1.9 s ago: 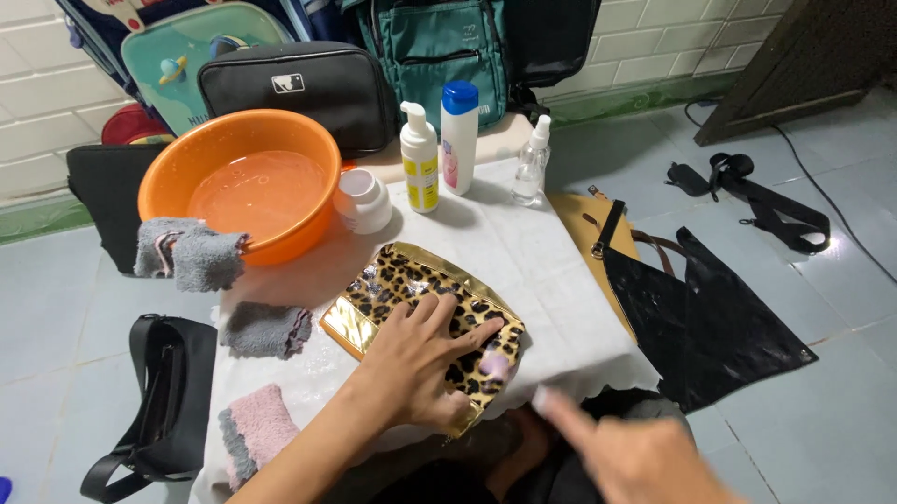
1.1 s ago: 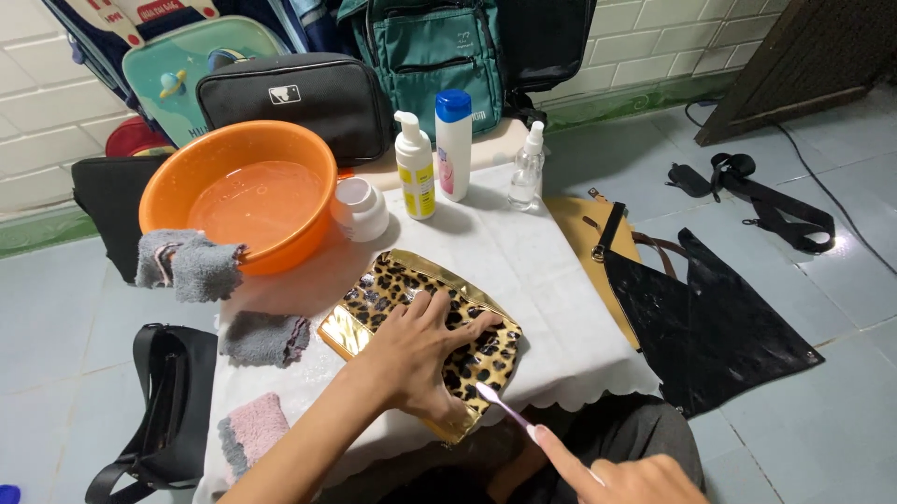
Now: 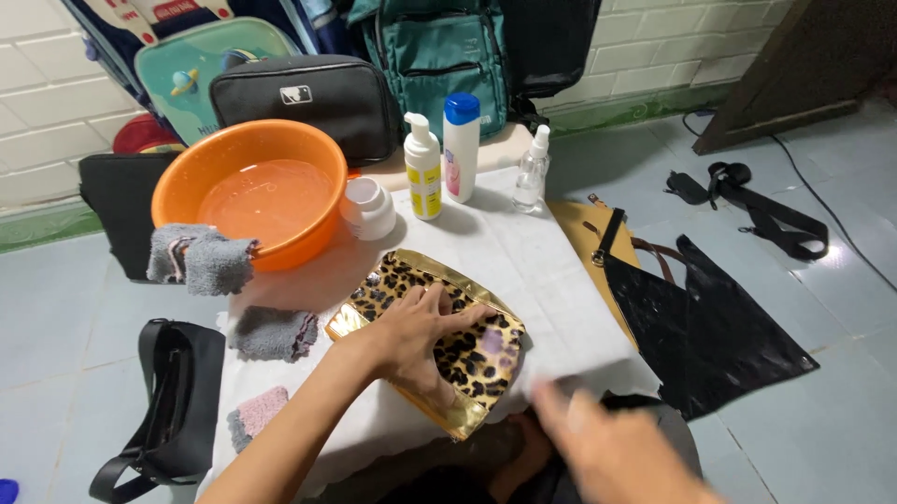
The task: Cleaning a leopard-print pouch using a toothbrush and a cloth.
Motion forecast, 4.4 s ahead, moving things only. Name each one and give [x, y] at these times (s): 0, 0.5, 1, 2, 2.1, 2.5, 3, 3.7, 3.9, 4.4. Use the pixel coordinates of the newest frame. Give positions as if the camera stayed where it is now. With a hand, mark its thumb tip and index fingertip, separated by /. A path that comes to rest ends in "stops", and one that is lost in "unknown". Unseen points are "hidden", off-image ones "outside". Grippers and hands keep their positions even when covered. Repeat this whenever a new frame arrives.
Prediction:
pink and purple toothbrush: [527, 378] [519, 342] [516, 369] [495, 385] [510, 355] [510, 372] [509, 331] [480, 380] [495, 324] [469, 349]
left hand: [450, 411]/[491, 311] [447, 406]/[487, 303] [438, 411]/[484, 306] [448, 410]/[482, 303] [452, 410]/[476, 300] [448, 398]/[390, 326] [424, 388]/[378, 337] [411, 373]/[383, 351] [409, 372]/[381, 353] [405, 374]/[390, 358]
right hand: [579, 432]/[545, 371] [567, 390]/[539, 339] [559, 405]/[533, 367] [543, 440]/[512, 377] [550, 398]/[525, 344] [557, 407]/[515, 349] [552, 383]/[529, 332] [525, 430]/[490, 376] [536, 370]/[509, 326] [487, 374]/[456, 342]

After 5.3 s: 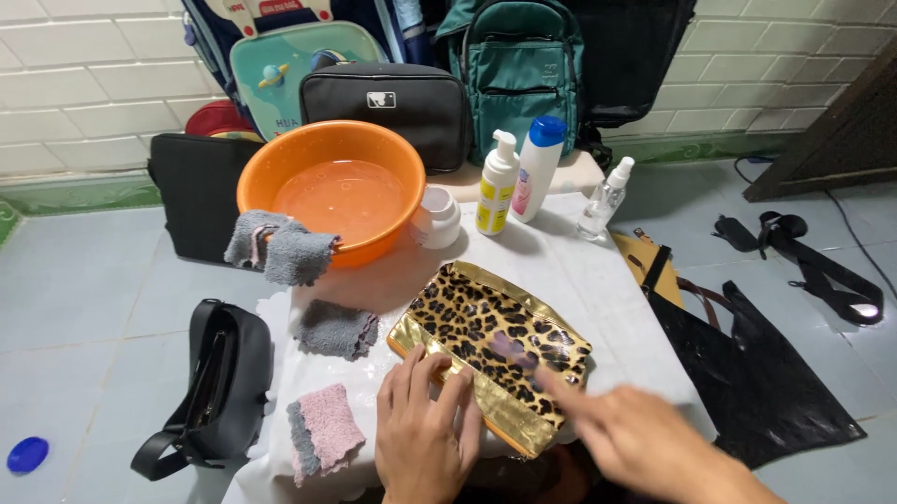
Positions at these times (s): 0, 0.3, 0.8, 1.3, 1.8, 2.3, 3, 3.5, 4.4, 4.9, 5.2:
pink and purple toothbrush: [535, 370] [519, 395] [574, 406] [582, 386] [485, 369] [486, 384] [476, 314] [469, 296] [458, 308] [459, 302] [454, 331]
left hand: [473, 403]/[467, 375] [483, 401]/[465, 378] [491, 406]/[465, 378] [477, 398]/[444, 386] [476, 389]/[440, 364] [476, 391]/[437, 360] [460, 384]/[436, 358] [462, 384]/[432, 355] [471, 388]/[430, 354] [475, 387]/[424, 346] [471, 381]/[421, 340]
right hand: [585, 419]/[537, 374] [573, 452]/[523, 404] [634, 472]/[596, 404] [624, 441]/[602, 389] [520, 412]/[482, 376] [528, 439]/[490, 392] [488, 350]/[474, 295] [500, 338]/[478, 294] [492, 351]/[466, 310] [497, 350]/[468, 300] [493, 359]/[458, 337]

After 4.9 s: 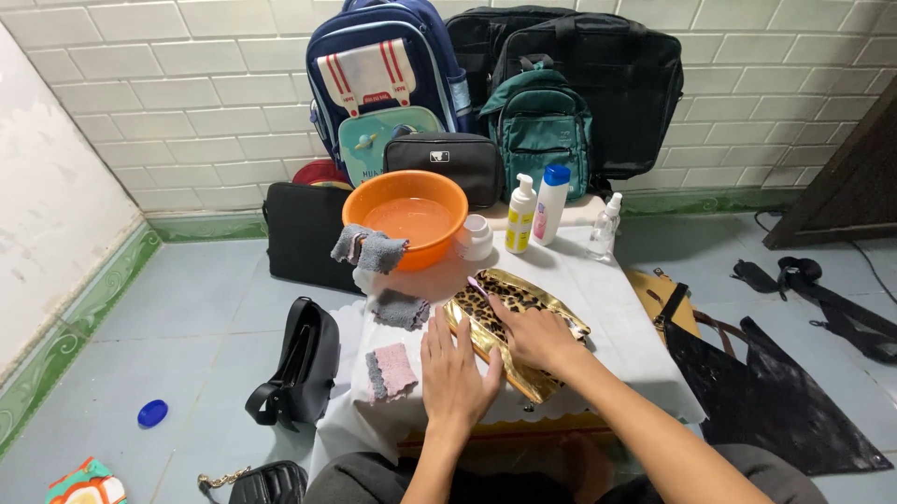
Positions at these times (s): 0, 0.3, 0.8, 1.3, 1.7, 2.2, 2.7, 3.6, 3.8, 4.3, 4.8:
pink and purple toothbrush: [488, 295] [483, 315] [474, 313] [487, 321] [514, 304] [482, 337] [505, 333] [497, 287] [538, 302] [513, 275] [524, 285]
left hand: [496, 351]/[461, 320] [494, 348]/[459, 316] [489, 346]/[454, 310] [487, 346]/[453, 308] [487, 347]/[450, 310] [478, 347]/[445, 309] [473, 346]/[445, 312] [493, 352]/[453, 313] stops
right hand: [515, 332]/[495, 296] [511, 335]/[486, 322] [500, 337]/[477, 315] [519, 348]/[493, 325] [542, 341]/[525, 302] [512, 372]/[493, 334] [531, 366]/[515, 329] [529, 317]/[501, 279] [575, 326]/[543, 297] [542, 266]/[512, 267] [558, 279]/[524, 280]

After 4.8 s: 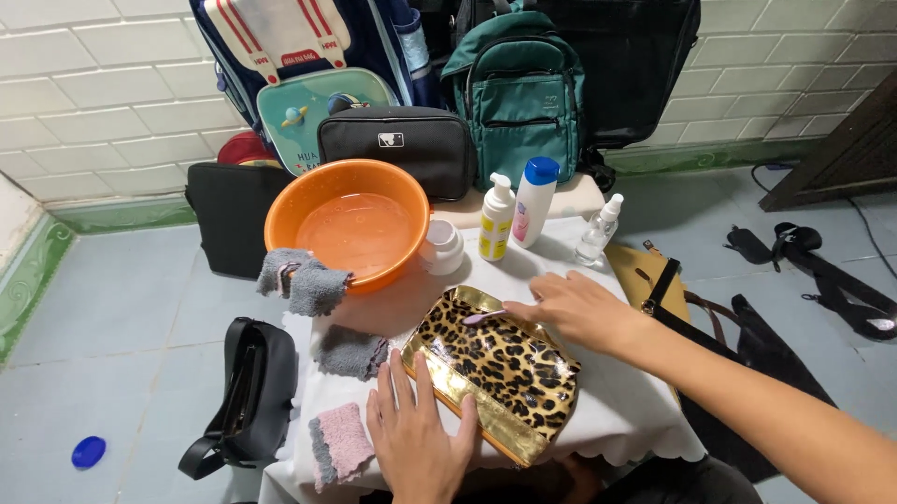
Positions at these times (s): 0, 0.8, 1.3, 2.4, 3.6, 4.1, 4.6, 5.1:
pink and purple toothbrush: [505, 312] [593, 381] [478, 359] [442, 359] [469, 363] [480, 371] [490, 332] [500, 345]
left hand: [469, 403]/[415, 358] [477, 403]/[412, 359] [451, 395]/[412, 357] [447, 390]/[410, 357] [440, 391]/[402, 355] [443, 393]/[404, 356] stops
right hand: [547, 306]/[505, 306] [692, 406]/[600, 376] [514, 405]/[490, 362] [469, 396]/[451, 364] [489, 385]/[475, 365] [506, 406]/[485, 370] [522, 376]/[498, 329] [539, 388]/[501, 328]

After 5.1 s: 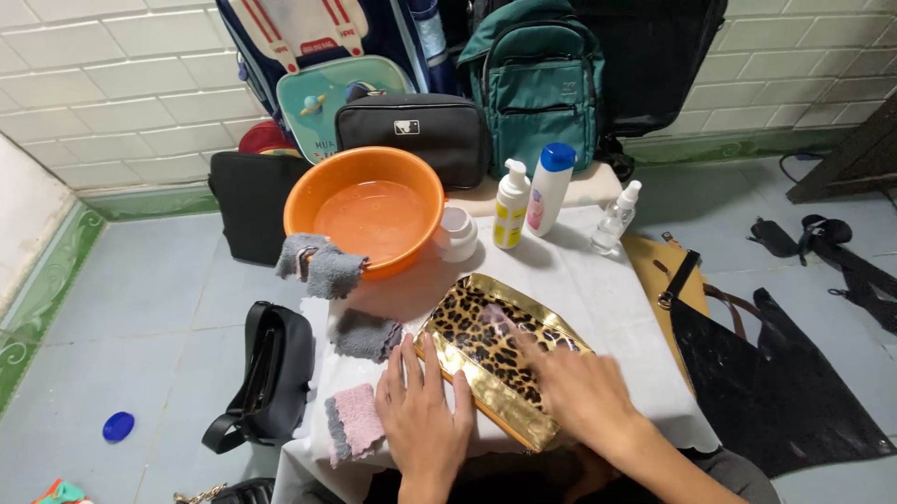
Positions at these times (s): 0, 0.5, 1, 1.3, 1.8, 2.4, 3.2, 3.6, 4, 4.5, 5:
pink and purple toothbrush: [513, 332] [480, 356] [490, 308] [547, 328] [529, 296] [497, 346] [514, 332] [472, 388] [523, 342] [493, 403] [519, 381]
right hand: [551, 374]/[514, 314] [511, 395]/[489, 355] [539, 350]/[502, 299] [591, 364]/[558, 320] [566, 300]/[537, 274] [534, 404]/[509, 335] [546, 384]/[530, 327] [509, 437]/[487, 388] [551, 387]/[529, 329] [523, 435]/[494, 401] [542, 426]/[520, 380]

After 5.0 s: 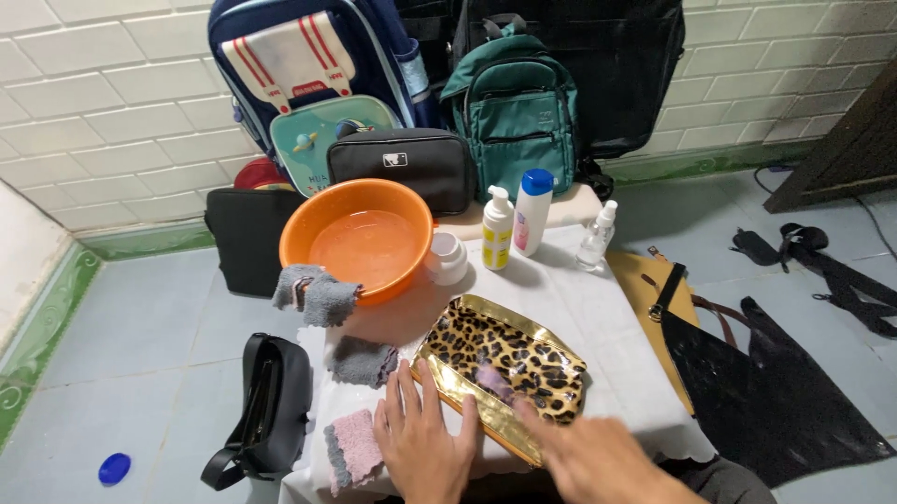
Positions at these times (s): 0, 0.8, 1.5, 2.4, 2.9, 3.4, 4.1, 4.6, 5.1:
pink and purple toothbrush: [516, 400] [542, 399] [540, 419] [557, 458] [543, 419] [516, 408] [527, 434] [580, 423] [558, 432]
left hand: [470, 401]/[418, 365] [471, 404]/[432, 366] [473, 403]/[433, 367] [517, 426]/[469, 380] [510, 429]/[463, 381] [490, 426]/[464, 389] [499, 422]/[460, 386] [520, 427]/[459, 386] [525, 429]/[462, 375]
right hand: [541, 443]/[516, 399] [559, 439]/[545, 397] [568, 459]/[543, 416] outside/[576, 454] [586, 477]/[550, 409] [551, 452]/[527, 403] [568, 500]/[548, 432] [633, 476]/[596, 418] [621, 502]/[580, 428]

